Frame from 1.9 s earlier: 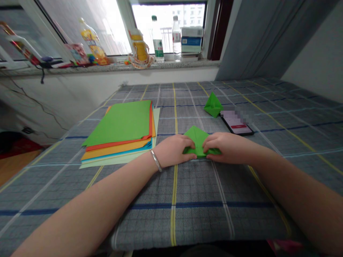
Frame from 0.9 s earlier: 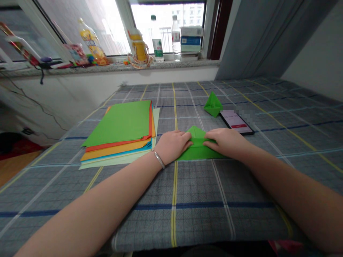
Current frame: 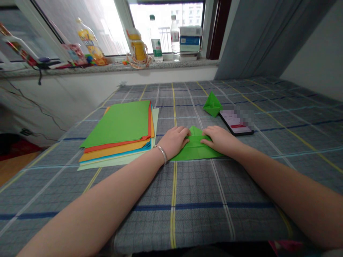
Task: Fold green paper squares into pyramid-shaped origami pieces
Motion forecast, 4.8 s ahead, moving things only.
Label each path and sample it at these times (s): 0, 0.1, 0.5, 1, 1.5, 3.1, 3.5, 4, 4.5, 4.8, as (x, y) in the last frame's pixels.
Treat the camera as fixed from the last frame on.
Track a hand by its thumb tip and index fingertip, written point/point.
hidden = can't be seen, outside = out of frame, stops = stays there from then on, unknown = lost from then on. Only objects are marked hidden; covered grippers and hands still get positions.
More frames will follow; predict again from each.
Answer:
green origami paper sheet: (196, 146) (196, 146) (197, 146) (197, 146) (196, 145) (197, 146) (197, 146) (199, 146) (204, 137) (201, 126)
left hand: (188, 140)/(188, 136) (188, 140)/(190, 136) (191, 141)/(194, 140) (193, 143)/(196, 137) (193, 146)/(195, 134) (165, 146)/(179, 135) (178, 130)/(180, 133) (191, 148)/(194, 144) (199, 144)/(198, 131) (206, 161)/(205, 130)
right hand: (201, 141)/(203, 139) (201, 141)/(203, 138) (202, 141)/(201, 136) (202, 145)/(196, 147) (205, 149)/(200, 150) (231, 143)/(233, 147) (211, 134)/(217, 131) (207, 138)/(207, 134) (208, 127)/(203, 130) (204, 130)/(199, 124)

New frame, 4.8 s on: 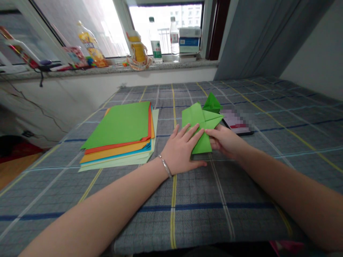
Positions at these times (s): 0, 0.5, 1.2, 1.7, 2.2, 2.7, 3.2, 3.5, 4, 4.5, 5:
green origami paper sheet: (200, 126) (199, 126) (197, 137) (197, 143) (196, 144) (196, 141) (196, 138) stops
left hand: (206, 161)/(205, 130) (185, 129)/(191, 127) (177, 130)/(177, 125) (180, 138)/(181, 134) (193, 154)/(196, 146) (195, 156)/(191, 151) (188, 141)/(183, 141) (186, 139)/(184, 139) (185, 139)/(184, 138) (181, 140)/(182, 138) (191, 143)/(194, 138)
right hand: (203, 131)/(198, 125) (204, 129)/(215, 111) (210, 129)/(210, 126) (211, 136)/(211, 134) (203, 151)/(198, 146) (204, 156)/(199, 149) (206, 141)/(210, 143) (205, 140)/(207, 139) stops

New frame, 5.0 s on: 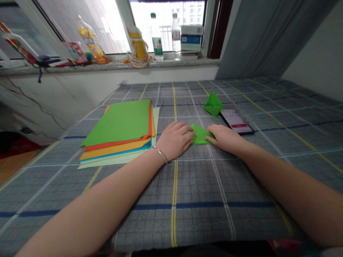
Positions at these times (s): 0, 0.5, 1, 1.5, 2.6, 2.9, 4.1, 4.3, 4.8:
left hand: (192, 142)/(195, 137) (196, 156)/(204, 142) (196, 158)/(203, 141) (196, 158)/(202, 144) (197, 158)/(203, 141) (197, 157)/(202, 142) (184, 149)/(192, 147) (185, 147)/(190, 144) (188, 143)/(190, 140)
right hand: (206, 138)/(208, 136) (216, 136)/(212, 131) (209, 144)/(201, 143) (217, 143)/(212, 148) (221, 143)/(224, 143) (227, 146)/(233, 146) (229, 145)/(231, 143) (227, 146)/(222, 146) (204, 144)/(202, 143)

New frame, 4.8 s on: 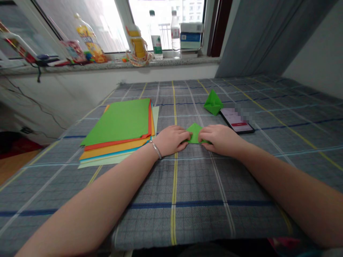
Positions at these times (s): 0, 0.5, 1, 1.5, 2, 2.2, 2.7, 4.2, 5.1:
green origami paper sheet: (195, 134) (194, 128) (195, 128) (195, 128) (196, 125) (196, 125) (197, 129) (197, 122) (197, 129)
left hand: (188, 142)/(189, 139) (192, 137)/(193, 135) (192, 134)/(191, 134) (187, 130)/(185, 132) (180, 128)/(179, 129) (181, 128)/(177, 130) (194, 133)/(196, 132) (183, 127)/(183, 124) (182, 132)/(180, 126)
right hand: (203, 143)/(202, 142) (198, 136)/(199, 137) (198, 134)/(199, 135) (203, 130)/(203, 132) (212, 125)/(210, 127) (212, 125)/(210, 127) (202, 131)/(201, 134) (220, 122)/(221, 123) (219, 122)/(219, 122)

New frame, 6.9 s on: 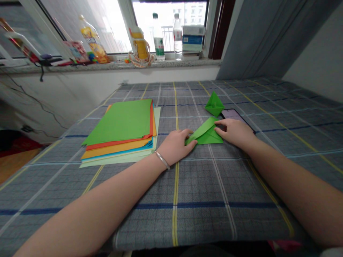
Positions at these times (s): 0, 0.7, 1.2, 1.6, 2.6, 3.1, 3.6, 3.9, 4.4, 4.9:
green origami paper sheet: (206, 133) (201, 134) (199, 131) (202, 129) (206, 126) (204, 128) (203, 127) (203, 128) (203, 128) (203, 131)
left hand: (196, 143)/(194, 134) (189, 140)/(188, 137) (184, 138)/(188, 129) (188, 142)/(191, 133) (192, 147)/(195, 147) (187, 148)/(191, 151) (184, 148)/(185, 151) (185, 149)/(188, 149) (187, 149)/(187, 150) unknown
right hand: (215, 128)/(215, 124) (201, 151)/(198, 145) (195, 148)/(197, 147) (193, 143)/(197, 145) (197, 143)/(195, 144) (197, 144)/(194, 145) (198, 145)/(194, 145) (198, 145)/(194, 147) (201, 147)/(199, 148) (209, 141)/(207, 142)

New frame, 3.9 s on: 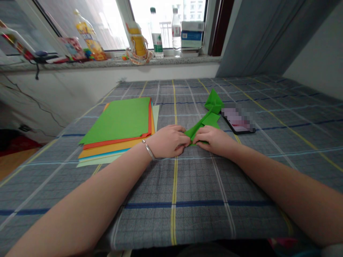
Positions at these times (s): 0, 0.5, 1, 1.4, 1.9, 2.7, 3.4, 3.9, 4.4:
green origami paper sheet: (202, 126) (202, 126) (202, 129) (205, 130) (207, 129) (204, 126) (197, 124) (193, 123) (188, 123)
right hand: (197, 143)/(193, 145) (200, 145)/(197, 147) (208, 139)/(206, 141) (215, 124)/(212, 123) (211, 132)/(209, 129) (210, 119)/(206, 116) (199, 134)/(193, 128) (202, 129)/(203, 133) (203, 137)/(198, 133)

